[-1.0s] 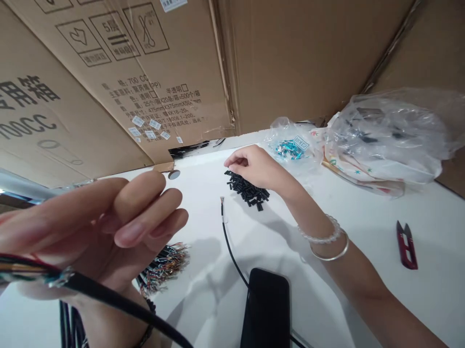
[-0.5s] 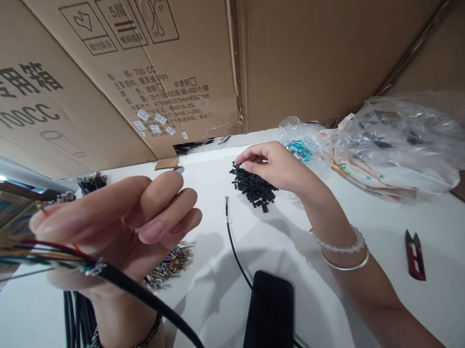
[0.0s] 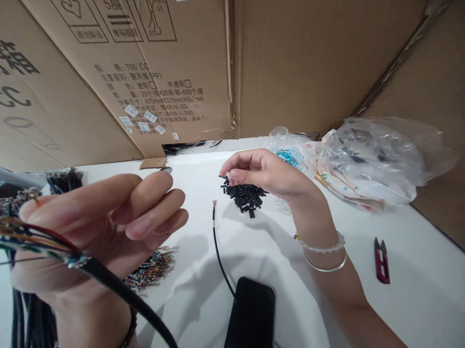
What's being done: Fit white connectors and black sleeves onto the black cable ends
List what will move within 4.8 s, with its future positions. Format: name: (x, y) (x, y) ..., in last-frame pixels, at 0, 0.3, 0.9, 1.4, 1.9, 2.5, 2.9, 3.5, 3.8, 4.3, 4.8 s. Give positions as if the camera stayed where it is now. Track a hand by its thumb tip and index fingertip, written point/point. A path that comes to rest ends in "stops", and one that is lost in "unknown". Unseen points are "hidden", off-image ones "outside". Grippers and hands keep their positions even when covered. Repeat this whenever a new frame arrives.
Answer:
black cable with exposed colored wires: (109, 280) (109, 283) (236, 310) hidden hidden hidden hidden hidden hidden hidden hidden
small white connector: hidden hidden (243, 219) (238, 187) (245, 207) (246, 226) hidden hidden hidden hidden hidden
left hand: (101, 215)/(59, 226) (61, 199)/(67, 221) (250, 249)/(200, 255) (250, 241)/(235, 273) (248, 259)/(233, 290) (242, 252)/(232, 284) (250, 249)/(234, 285) (257, 261)/(235, 293) unknown
right hand: (226, 177)/(222, 177) (228, 178)/(223, 175) (243, 228)/(247, 215) (230, 187)/(231, 180) (237, 205)/(235, 206) unknown

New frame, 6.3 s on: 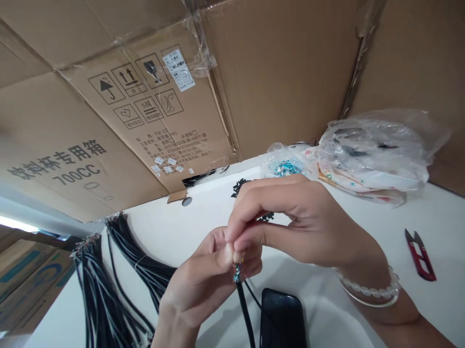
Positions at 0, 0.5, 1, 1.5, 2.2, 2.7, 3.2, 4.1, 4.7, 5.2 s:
black cable with exposed colored wires: (243, 302) (255, 291) (258, 282) (258, 280) (261, 290) (250, 296) (243, 292) (235, 292) (237, 292) (239, 290)
small white connector: hidden hidden hidden hidden hidden hidden (238, 204) (227, 223) stops
left hand: (245, 249)/(233, 262) (253, 237)/(257, 246) (248, 225)/(245, 230) (242, 223)/(246, 225) (247, 229)/(250, 233) (249, 225)/(248, 239) (239, 224)/(237, 239) (232, 226)/(231, 239) (235, 227)/(235, 236) (233, 222)/(235, 227)
right hand: (229, 243)/(233, 248) (250, 221)/(257, 238) (261, 213)/(257, 226) (257, 211)/(256, 224) (244, 218)/(254, 234) (250, 232)/(245, 238) (238, 208)/(233, 200) (227, 221)/(218, 221) (229, 223)/(217, 224) (231, 222)/(220, 224)

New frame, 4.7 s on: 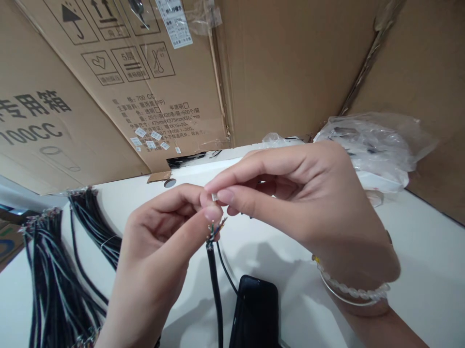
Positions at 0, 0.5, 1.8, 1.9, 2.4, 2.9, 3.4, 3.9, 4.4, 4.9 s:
black cable with exposed colored wires: (216, 285) (219, 283) (220, 273) (219, 273) (218, 271) (218, 271) (223, 280) (209, 282) (205, 289) (206, 283)
small white connector: (215, 196) (217, 196) (219, 195) (219, 195) (217, 194) (226, 182) (237, 166) (221, 187) (203, 209) (206, 202)
left hand: (222, 205)/(221, 217) (220, 199)/(222, 206) (214, 204)/(211, 197) (212, 203)/(209, 197) (217, 203)/(216, 195) (223, 196)/(222, 191) (220, 207)/(215, 221) (215, 204)/(210, 219) (223, 210)/(214, 225) (212, 219)/(213, 224)
right hand: (217, 195)/(199, 195) (219, 197)/(203, 196) (224, 192)/(207, 202) (225, 190)/(208, 201) (224, 187)/(208, 198) (222, 188)/(208, 201) (240, 171)/(225, 174) unknown

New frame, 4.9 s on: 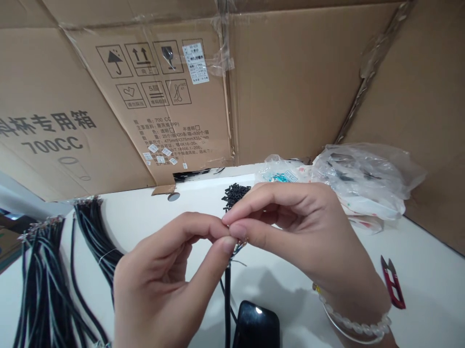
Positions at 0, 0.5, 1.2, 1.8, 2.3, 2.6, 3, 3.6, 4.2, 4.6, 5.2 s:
black cable with exposed colored wires: (227, 294) (228, 290) (228, 294) (191, 340) hidden hidden hidden hidden hidden hidden hidden
black cable with fitted white connector: (233, 312) (233, 312) (233, 312) (233, 312) (231, 329) (193, 324) hidden hidden hidden hidden (223, 287)
left hand: (228, 238)/(231, 243) (230, 228)/(230, 235) (233, 235)/(229, 243) (166, 220)/(167, 232) unknown
right hand: (227, 236)/(222, 229) (229, 222)/(225, 220) (237, 214)/(232, 219) (221, 208)/(221, 211) (210, 233)/(216, 233) (197, 214)/(201, 223) unknown

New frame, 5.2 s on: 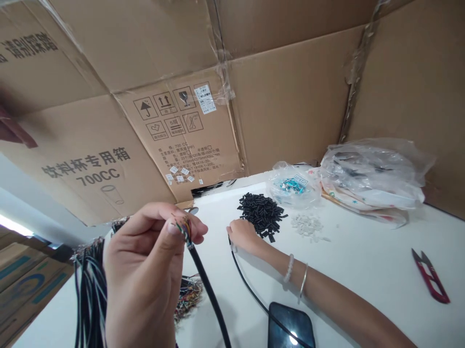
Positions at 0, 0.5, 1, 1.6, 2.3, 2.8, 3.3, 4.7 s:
black cable with exposed colored wires: (206, 282) (204, 282) (220, 278) (224, 278) (228, 280) (237, 281) (241, 286) (240, 288)
small white connector: hidden (232, 213) (238, 203) (243, 204) (250, 190) (233, 211) (230, 219) (230, 221)
left hand: (180, 211)/(181, 221) (178, 214)/(181, 220) (198, 213)/(199, 221) (202, 212)/(205, 221) (212, 217)/(210, 230) (233, 226)/(228, 229) (239, 227)/(232, 243) (233, 235)/(230, 237)
right hand: (222, 228)/(226, 231) (228, 213)/(212, 218) (235, 200)/(232, 201) (240, 202)/(232, 201) (247, 186)/(250, 192) (231, 207)/(235, 212) (232, 217)/(239, 226) (228, 239)/(246, 234)

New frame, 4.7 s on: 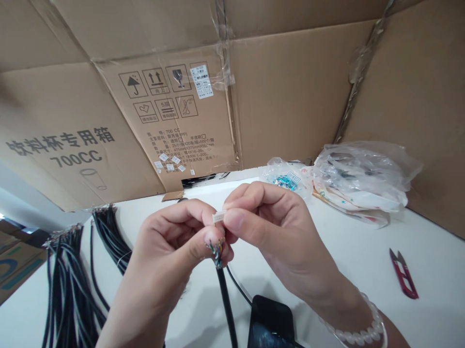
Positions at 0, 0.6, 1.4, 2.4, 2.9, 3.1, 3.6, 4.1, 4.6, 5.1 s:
black cable with exposed colored wires: (225, 296) (225, 294) (228, 290) (237, 290) (234, 289) (233, 294) (230, 293) (232, 291) (238, 301) (246, 314)
small white connector: (219, 217) (218, 220) (222, 223) (229, 222) (225, 219) (224, 225) (225, 220) (232, 222) (236, 220) (241, 217)
left hand: (221, 233)/(218, 235) (226, 228)/(217, 235) (240, 232)/(223, 245) (234, 227)/(215, 216) (232, 228)/(206, 223) (228, 227)/(204, 223) (230, 226)/(202, 223) (238, 234)/(183, 237) (247, 227)/(180, 239) (251, 225)/(191, 230)
right hand: (215, 240)/(237, 234) (213, 246)/(232, 231) (221, 238)/(236, 229) (226, 229)/(241, 228) (224, 227)/(240, 229) (219, 237)/(239, 235) (223, 228)/(221, 224) (225, 239)/(227, 223) (227, 233)/(231, 223) (238, 226)/(243, 220)

